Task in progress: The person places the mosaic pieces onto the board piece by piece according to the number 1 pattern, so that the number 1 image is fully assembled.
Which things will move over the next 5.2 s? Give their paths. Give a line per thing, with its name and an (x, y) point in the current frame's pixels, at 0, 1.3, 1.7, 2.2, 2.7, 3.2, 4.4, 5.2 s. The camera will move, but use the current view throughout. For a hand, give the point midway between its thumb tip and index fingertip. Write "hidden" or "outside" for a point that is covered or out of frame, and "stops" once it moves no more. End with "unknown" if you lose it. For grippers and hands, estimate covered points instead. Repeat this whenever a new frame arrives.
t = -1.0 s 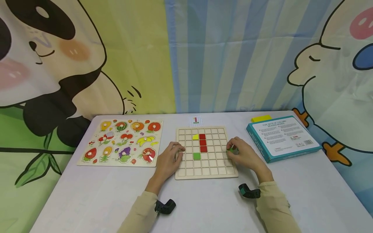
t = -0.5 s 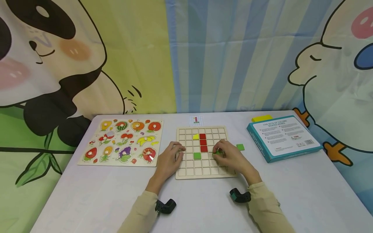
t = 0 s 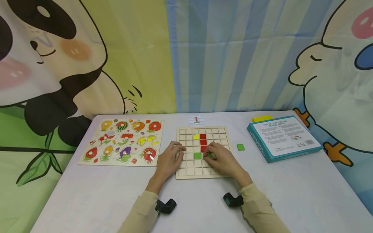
green square mosaic tile: (241, 147) (241, 147) (241, 147) (241, 147) (241, 147) (237, 146) (216, 153) (213, 155)
right hand: (204, 158) (212, 151) (225, 146) (235, 145) (236, 148) (233, 146) (211, 155) (208, 157)

